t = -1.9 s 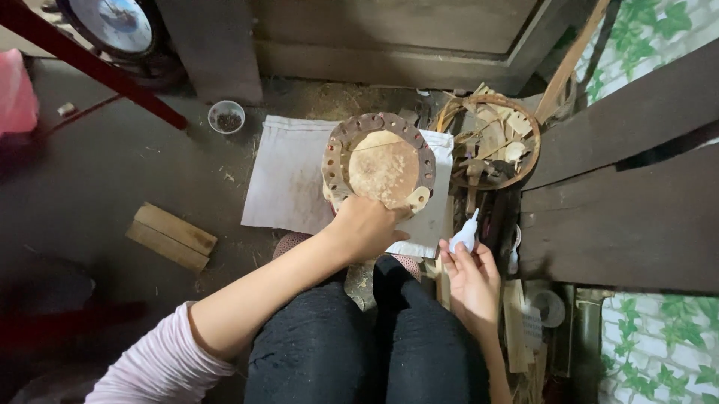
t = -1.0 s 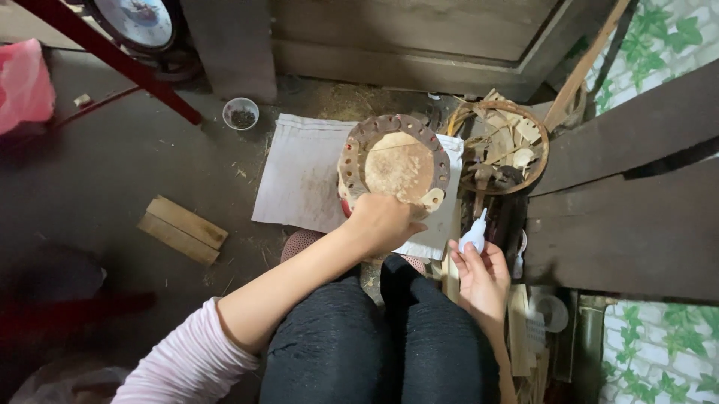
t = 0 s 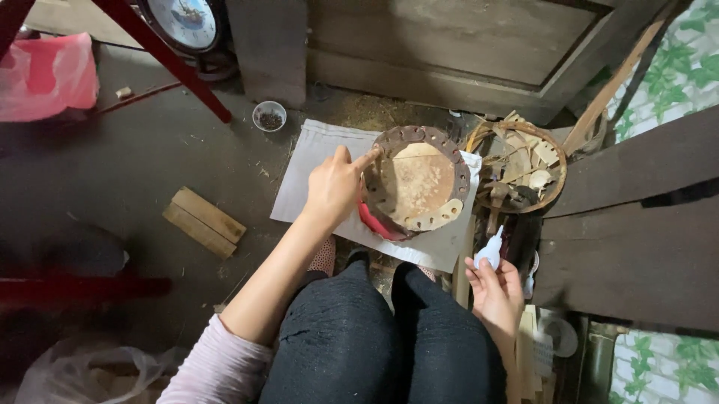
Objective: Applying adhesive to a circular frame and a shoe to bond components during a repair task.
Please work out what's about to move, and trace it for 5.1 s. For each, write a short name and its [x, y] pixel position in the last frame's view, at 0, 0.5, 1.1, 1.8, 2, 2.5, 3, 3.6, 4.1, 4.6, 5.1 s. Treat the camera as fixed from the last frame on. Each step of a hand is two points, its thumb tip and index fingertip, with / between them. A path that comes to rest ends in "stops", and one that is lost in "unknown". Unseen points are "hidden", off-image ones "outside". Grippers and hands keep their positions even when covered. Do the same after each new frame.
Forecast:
small white glue bottle: [490, 251] [491, 250] [491, 251] [489, 252] [488, 251] [488, 254] [487, 253] [494, 243] [503, 255] [505, 257] [498, 248]
left hand: [353, 173]/[375, 151] [365, 184]/[370, 148] [350, 163]/[365, 137] [361, 171]/[364, 153] [384, 183]/[379, 158] [403, 156]/[407, 142] [410, 195]/[412, 144] outside/[467, 332] [442, 259]/[441, 224] [436, 260]/[437, 222] [434, 267]/[437, 225]
right hand: [483, 263]/[489, 259] [483, 262]/[489, 257] [485, 262]/[492, 257] [482, 262]/[491, 257] [484, 263]/[490, 257] [484, 267]/[490, 260] [483, 265]/[489, 261] [489, 252]/[483, 254] [502, 261]/[499, 266] [504, 263]/[502, 268] [496, 257]/[503, 256]

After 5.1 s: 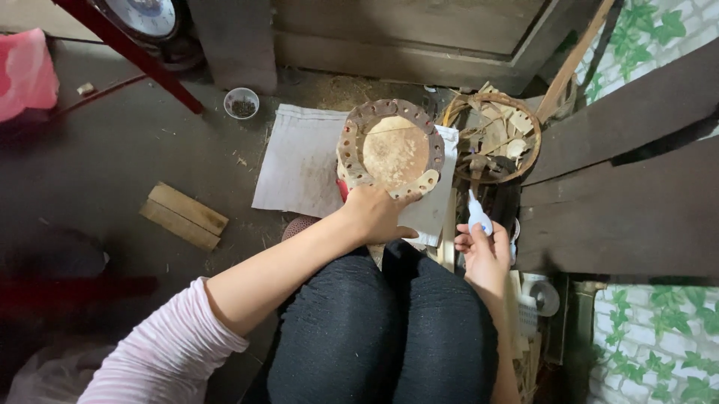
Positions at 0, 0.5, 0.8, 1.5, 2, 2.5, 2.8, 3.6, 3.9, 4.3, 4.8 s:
small white glue bottle: [477, 215] [474, 211] [478, 199] [437, 186] [424, 197] [432, 195] [463, 194] [446, 201] [453, 200] [453, 204] [454, 209]
left hand: [416, 238]/[417, 197] [413, 235]/[411, 192] [410, 243]/[419, 192] [404, 256]/[416, 208] [405, 267]/[412, 229] [405, 266]/[406, 232] [407, 250]/[403, 223] [390, 213]/[385, 214] [389, 206]/[387, 212] stops
right hand: [477, 225]/[483, 223] [482, 214]/[478, 214] [491, 198]/[483, 199] [438, 183]/[446, 190] [420, 194]/[437, 208] [429, 194]/[440, 206] [466, 194]/[461, 205] [448, 210]/[444, 206] [455, 208]/[452, 206] [456, 213]/[453, 210] [456, 217]/[455, 214]

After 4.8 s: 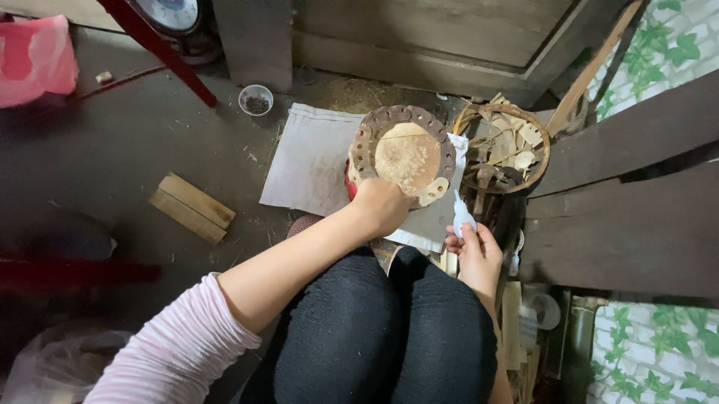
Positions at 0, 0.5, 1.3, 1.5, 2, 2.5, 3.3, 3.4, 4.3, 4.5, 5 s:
small white glue bottle: [462, 218] [461, 217] [459, 218] [459, 217] [468, 224] [479, 225] hidden hidden hidden [570, 379] [478, 403]
pink perforated slipper: [302, 224] [302, 224] [302, 224] [302, 224] [302, 224] [302, 224] [302, 224] [302, 224] [304, 190] [318, 214] [350, 267]
left hand: [397, 206]/[392, 212] [399, 208]/[394, 211] [399, 210]/[392, 211] [400, 208]/[393, 212] [408, 209]/[398, 206] [402, 208]/[390, 202] [202, 349]/[141, 334] [235, 344]/[196, 319] [316, 221]/[277, 187] [286, 232]/[294, 214] [342, 307]/[309, 264]
right hand: [464, 226]/[463, 222] [463, 225]/[461, 222] [457, 225]/[457, 222] [457, 224]/[457, 221] [467, 232]/[467, 231] [477, 238]/[477, 234] [561, 315]/[550, 312] [561, 315]/[551, 312] outside outside outside

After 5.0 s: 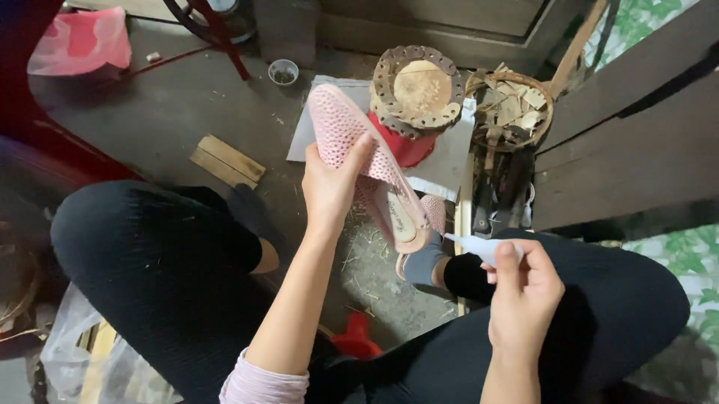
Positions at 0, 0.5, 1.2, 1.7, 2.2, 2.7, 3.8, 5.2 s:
small white glue bottle: [485, 248] [462, 250] [455, 253] [442, 245] [443, 243] [442, 244] [431, 246] [545, 353]
pink perforated slipper: [368, 166] [385, 179] [386, 173] [390, 174] [389, 173] [388, 172] [385, 177] [409, 237]
left hand: [366, 139]/[335, 141] [379, 148]/[344, 150] [368, 144]/[360, 135] [369, 146]/[357, 139] [367, 146]/[358, 142] [366, 146]/[358, 143] [365, 150]/[357, 150] [369, 167]/[360, 141]
right hand: [506, 242]/[495, 254] [473, 242]/[473, 254] [464, 244]/[470, 254] [441, 240]/[457, 249] [443, 239]/[458, 246] [444, 240]/[462, 248] [421, 244]/[450, 255] [540, 351]/[535, 346]

